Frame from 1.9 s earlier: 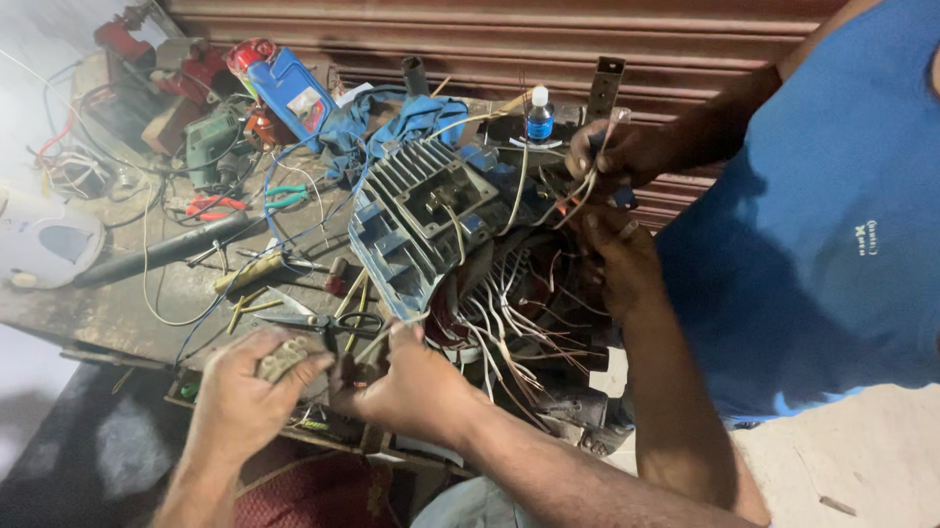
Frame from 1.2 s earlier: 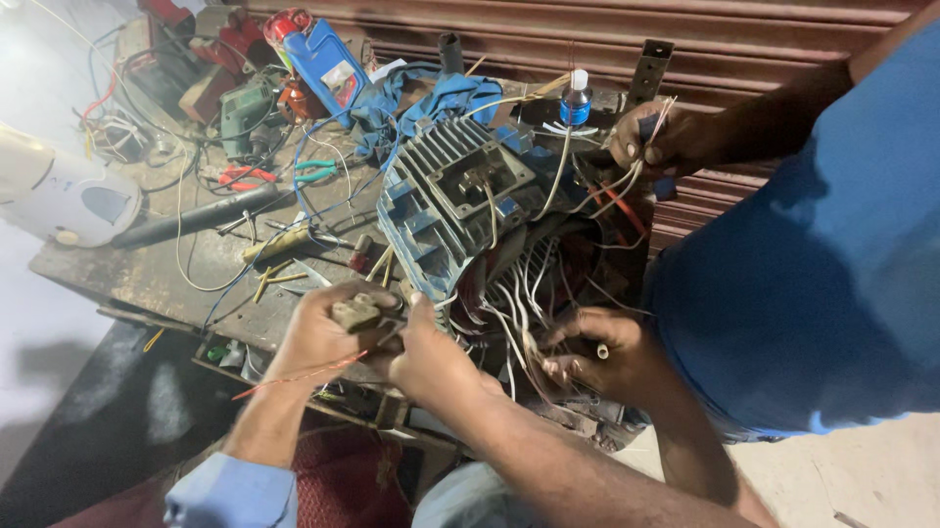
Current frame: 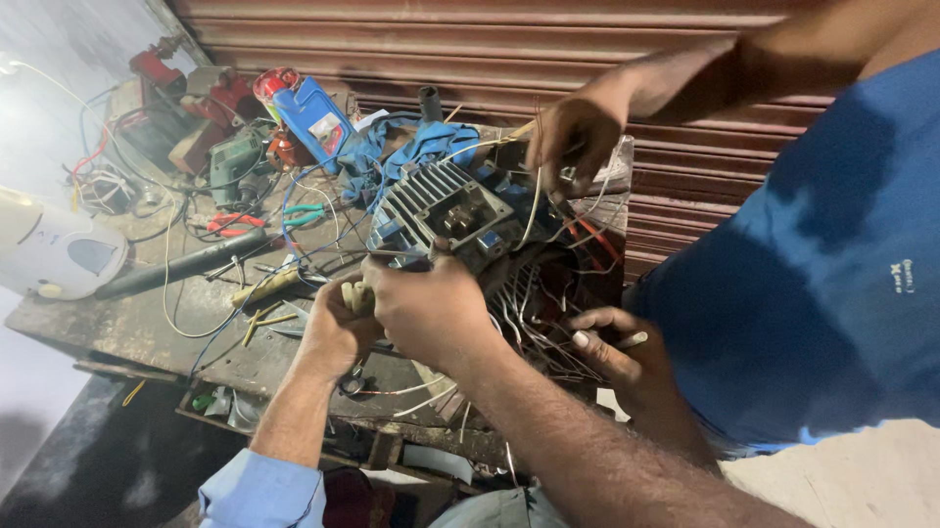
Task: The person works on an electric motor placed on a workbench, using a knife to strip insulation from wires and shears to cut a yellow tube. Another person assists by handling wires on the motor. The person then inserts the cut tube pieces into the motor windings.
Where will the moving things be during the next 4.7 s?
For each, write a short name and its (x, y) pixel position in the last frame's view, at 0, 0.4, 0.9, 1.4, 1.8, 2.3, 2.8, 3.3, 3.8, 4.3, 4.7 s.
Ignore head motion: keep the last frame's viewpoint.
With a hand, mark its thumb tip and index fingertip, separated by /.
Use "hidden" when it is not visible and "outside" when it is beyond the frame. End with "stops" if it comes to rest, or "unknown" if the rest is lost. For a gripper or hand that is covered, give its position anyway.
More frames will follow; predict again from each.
bundle of pale yellow tube pieces: (357, 296) (342, 306) (309, 334) (309, 343) (311, 345) (308, 351) (286, 379) (306, 408) (313, 394) (320, 382) (205, 401)
left hand: (396, 317)/(395, 289) (384, 315)/(381, 302) (345, 336)/(346, 326) (345, 344)/(344, 331) (347, 345)/(348, 335) (342, 350)/(344, 339) (316, 373)/(316, 366) (330, 395)/(331, 394) (352, 393)/(345, 381) (366, 384)/(352, 380) (248, 370)/(235, 376)
right hand: (475, 265)/(426, 250) (519, 267)/(425, 240) (426, 306)/(411, 259) (455, 269)/(440, 224) (462, 274)/(421, 229) (499, 295)/(431, 239) (416, 367)/(350, 355) (425, 373)/(417, 361) (423, 457)/(441, 439) (448, 372)/(457, 370) (422, 360)/(421, 362)

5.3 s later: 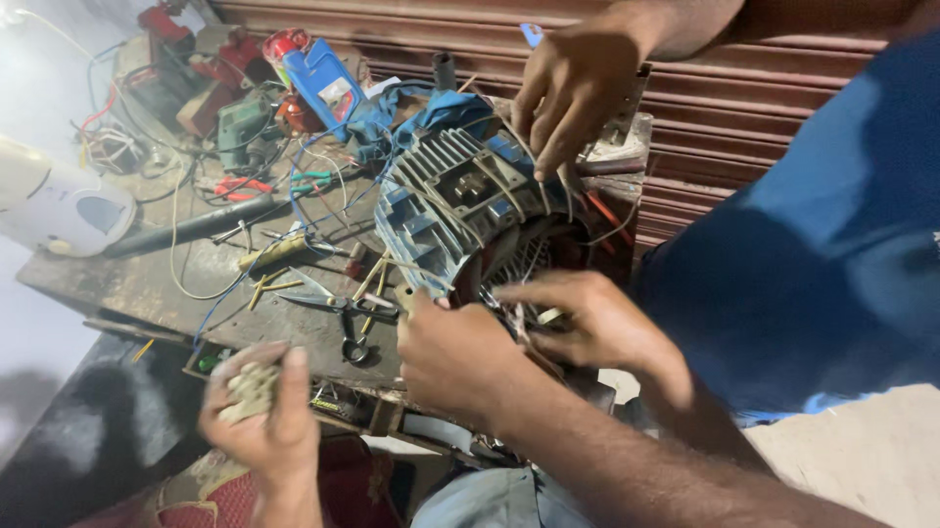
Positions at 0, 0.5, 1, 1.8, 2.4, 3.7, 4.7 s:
bundle of pale yellow tube pieces: (250, 390) (362, 341) (357, 329) (329, 324) (359, 332) (422, 235) (437, 330)
left hand: (299, 353)/(279, 351) (397, 353)/(393, 311) (384, 332)/(377, 311) (358, 321)/(346, 304) (382, 310)/(400, 305) (462, 228)/(430, 224) (456, 324)/(460, 279)
right hand: (454, 353)/(457, 352) (475, 324)/(409, 262) (404, 347)/(387, 306) (393, 330)/(370, 310) (430, 255)/(373, 279) (617, 265)/(621, 250) (497, 332)/(517, 297)

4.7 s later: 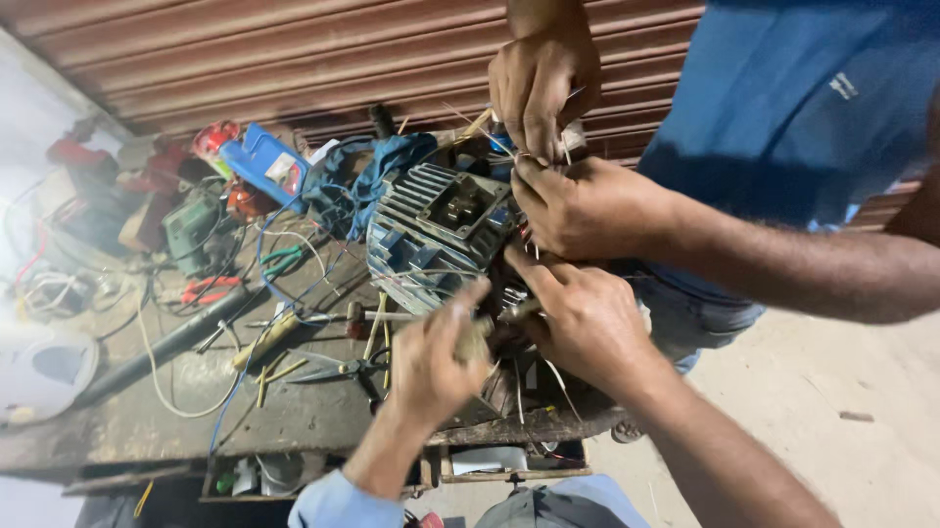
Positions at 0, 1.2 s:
bundle of pale yellow tube pieces: (472, 342) (488, 244)
left hand: (486, 329)/(474, 286) (527, 239)/(505, 223)
right hand: (529, 321)/(534, 281) (519, 406)/(524, 319)

